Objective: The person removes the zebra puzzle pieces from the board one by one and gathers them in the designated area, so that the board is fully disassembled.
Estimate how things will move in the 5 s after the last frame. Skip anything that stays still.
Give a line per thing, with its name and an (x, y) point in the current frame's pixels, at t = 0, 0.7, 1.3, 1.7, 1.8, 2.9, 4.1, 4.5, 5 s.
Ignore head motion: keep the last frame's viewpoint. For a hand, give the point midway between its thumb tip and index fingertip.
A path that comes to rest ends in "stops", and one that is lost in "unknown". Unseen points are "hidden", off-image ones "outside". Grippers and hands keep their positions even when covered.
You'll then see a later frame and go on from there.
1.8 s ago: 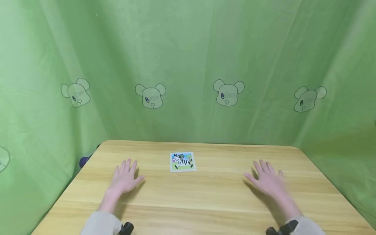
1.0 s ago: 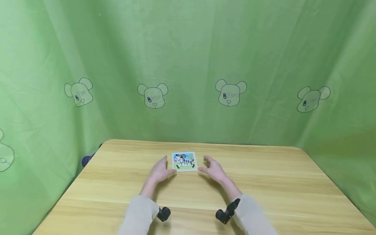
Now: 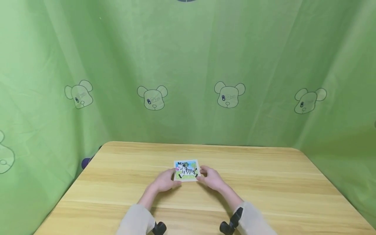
square wooden puzzle board: (187, 170) (193, 184) (197, 195) (199, 199) stops
blue zebra-ear puzzle piece: (179, 165) (185, 177) (188, 187) (190, 190) (190, 190) (190, 190) (190, 189) (212, 180) (226, 181)
zebra-mane puzzle piece: (186, 164) (192, 177) (196, 186) (199, 189) stops
sky and tree puzzle piece: (193, 164) (200, 177) (204, 187) (207, 191) stops
pink zebra-muzzle puzzle piece: (179, 170) (185, 183) (188, 193) (190, 197) stops
striped zebra-body puzzle piece: (187, 170) (193, 184) (197, 195) (199, 199) stops
zebra-tail puzzle piece: (194, 170) (201, 184) (206, 195) (208, 199) stops
left hand: (189, 174) (193, 188) (195, 201) (197, 205) (196, 205) unknown
right hand: (208, 171) (216, 186) (221, 199) (223, 204) (224, 202) (199, 187) (198, 184) (220, 176) (234, 178)

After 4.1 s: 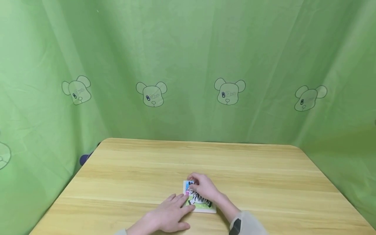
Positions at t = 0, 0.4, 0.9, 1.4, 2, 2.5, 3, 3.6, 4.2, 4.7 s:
blue zebra-ear puzzle piece: (190, 186) (211, 177) (226, 179) stops
right hand: (198, 182) (219, 174) (233, 175) (233, 176) (219, 174) (207, 184) (206, 186) (207, 185) (205, 184) (206, 182)

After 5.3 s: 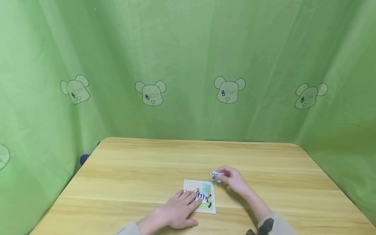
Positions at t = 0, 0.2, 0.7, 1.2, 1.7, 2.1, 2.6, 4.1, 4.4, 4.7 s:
zebra-mane puzzle piece: (216, 176) (230, 176) (235, 178) stops
right hand: (225, 174) (237, 173) (245, 175) (243, 174) (220, 179) (215, 186) stops

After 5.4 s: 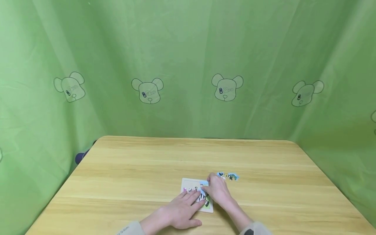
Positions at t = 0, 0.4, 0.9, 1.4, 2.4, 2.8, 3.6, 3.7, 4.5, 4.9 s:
sky and tree puzzle piece: (204, 184) (206, 183) (228, 178) (247, 178) (243, 178) stops
right hand: (214, 183) (215, 181) (239, 177) (256, 175) (254, 174) (252, 175) (215, 177) (209, 180) (200, 190) (200, 187)

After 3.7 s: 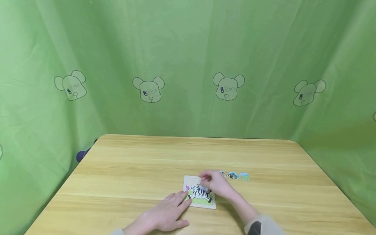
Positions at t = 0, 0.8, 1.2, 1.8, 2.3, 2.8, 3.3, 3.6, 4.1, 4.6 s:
pink zebra-muzzle puzzle piece: (190, 189) (190, 188) (190, 188) (211, 184) (224, 186) stops
right hand: (209, 179) (200, 189) (200, 186) (220, 180) (233, 183) (234, 182) (225, 181) (211, 184) (207, 189) (207, 187)

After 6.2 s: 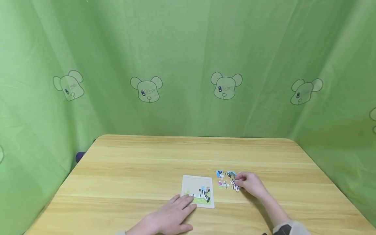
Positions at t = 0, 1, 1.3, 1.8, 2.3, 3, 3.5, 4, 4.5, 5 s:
zebra-tail puzzle piece: (205, 191) (205, 191) (204, 190) (204, 191) (209, 184) (245, 180) (248, 186) stops
left hand: (205, 214) (213, 214) stops
right hand: (244, 181) (216, 185) (212, 187) (211, 188) (217, 180) (253, 178) (256, 183) (255, 180) (228, 177) (202, 188)

